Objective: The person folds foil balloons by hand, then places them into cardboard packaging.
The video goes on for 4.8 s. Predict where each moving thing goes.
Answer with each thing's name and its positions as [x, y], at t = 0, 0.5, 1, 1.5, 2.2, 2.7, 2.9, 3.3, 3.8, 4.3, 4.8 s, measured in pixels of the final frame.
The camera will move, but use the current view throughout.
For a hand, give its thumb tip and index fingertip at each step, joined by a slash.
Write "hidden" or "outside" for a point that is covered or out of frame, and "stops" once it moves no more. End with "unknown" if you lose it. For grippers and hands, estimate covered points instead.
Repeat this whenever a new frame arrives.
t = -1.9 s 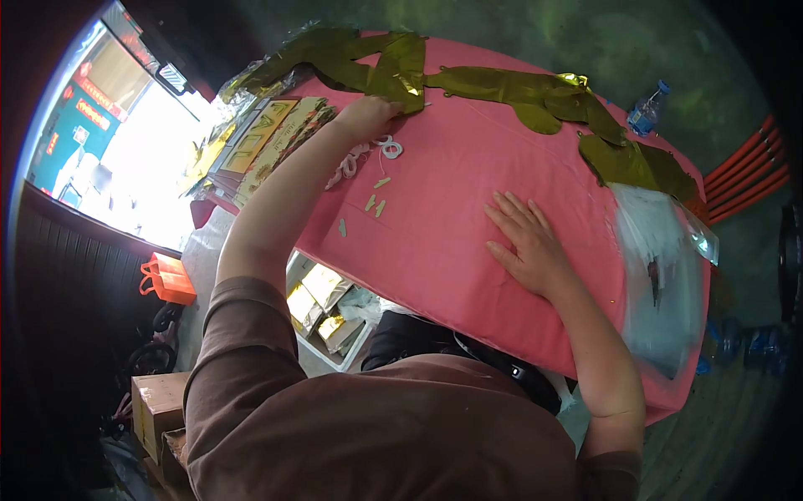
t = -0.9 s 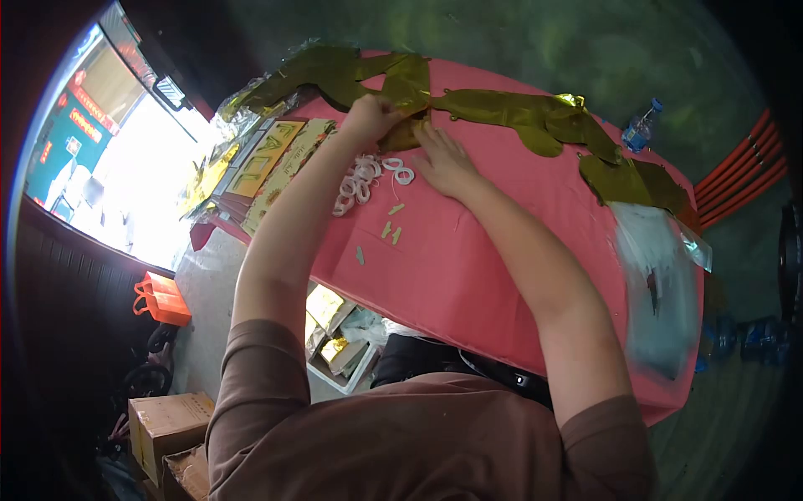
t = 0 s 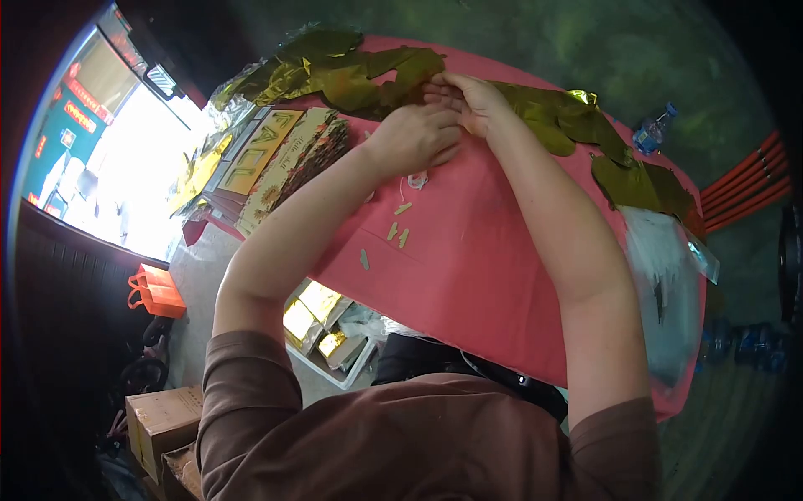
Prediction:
gold foil letter A balloon: [358, 78] [381, 80] [401, 60] [554, 195] [530, 240] [503, 254] stops
gold foil letter balloon: [552, 115] [552, 115] [552, 115] [552, 115] [552, 115] [552, 115] [552, 115] [534, 104] [514, 100] [520, 81] [650, 81]
left hand: [448, 138]/[443, 130] [436, 126]/[443, 109] [429, 110]/[417, 82] [417, 104]/[408, 78] [475, 221]/[483, 194] [489, 209]/[491, 189] [501, 203]/[510, 182] stops
right hand: [442, 69]/[433, 76] [445, 91]/[444, 99] [484, 64]/[476, 57] [641, 289]/[632, 261] [613, 317]/[626, 282] [572, 255]/[579, 231] [539, 188]/[545, 167] [481, 114]/[486, 108] [484, 103]/[491, 105] [510, 90]/[516, 99] [712, 66]/[708, 49]

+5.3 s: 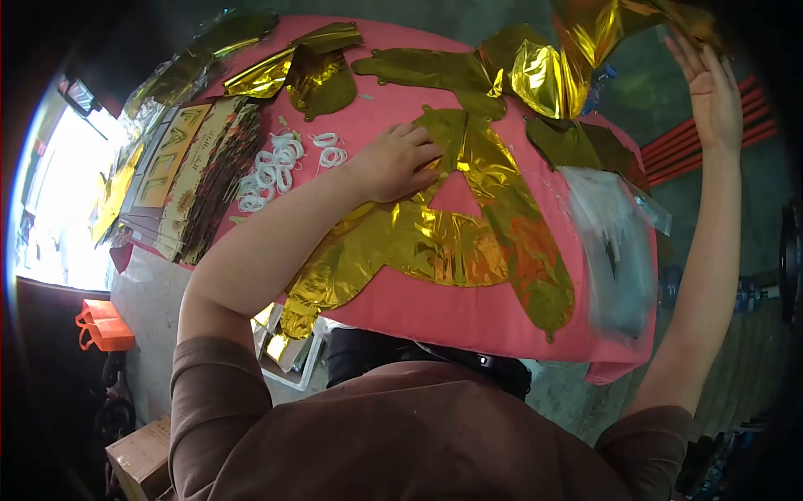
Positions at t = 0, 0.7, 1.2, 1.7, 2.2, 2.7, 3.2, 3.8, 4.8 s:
gold foil letter balloon: [590, 38] [677, 150] [535, 33] [420, 225] [417, 221] [417, 221] [416, 217] [447, 226] [444, 219]
gold foil letter balloon: [502, 73] [502, 73] [502, 73] [502, 73] [521, 118] [528, 74] [485, 77] stops
left hand: [432, 173]/[438, 152] [433, 173]/[441, 151] [432, 172]/[439, 149] [434, 176]/[445, 153] [425, 177]/[438, 154] [422, 172]/[436, 148] [418, 168]/[432, 145] [403, 167]/[416, 141] [393, 175]/[398, 142]

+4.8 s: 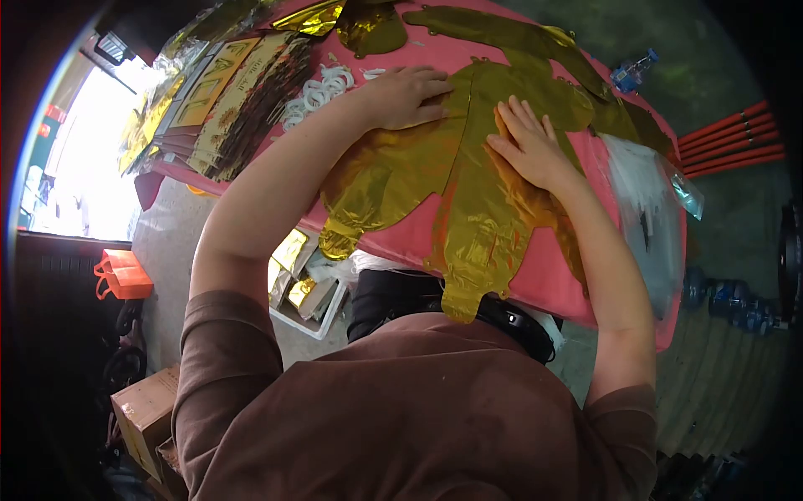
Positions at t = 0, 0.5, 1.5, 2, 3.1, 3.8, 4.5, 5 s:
left hand: [442, 112]/[448, 85] [441, 111]/[450, 84] [478, 105]/[484, 91] stops

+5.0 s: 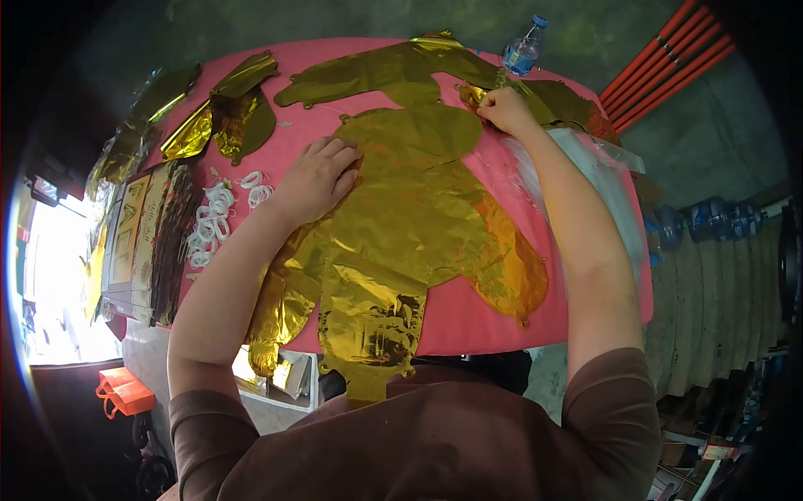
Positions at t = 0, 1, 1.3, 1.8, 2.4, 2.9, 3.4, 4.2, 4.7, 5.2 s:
gold foil letter balloon: [529, 104] [526, 102] [514, 101] [531, 96] [624, 104] [700, 35] [534, 42] [322, 291] [389, 198] [397, 230]
left hand: [354, 174]/[356, 155] [354, 174]/[357, 154] [353, 174]/[357, 153] [352, 174]/[357, 153] [352, 174]/[357, 153] [352, 175]/[356, 155] [354, 176]/[355, 158] [358, 169]/[374, 148] [345, 185]/[351, 153] [342, 175]/[347, 158]
right hand: [477, 111]/[484, 112] [478, 103]/[487, 101] [500, 96]/[504, 96] [557, 80]/[556, 82] [714, 93]/[709, 94] unknown

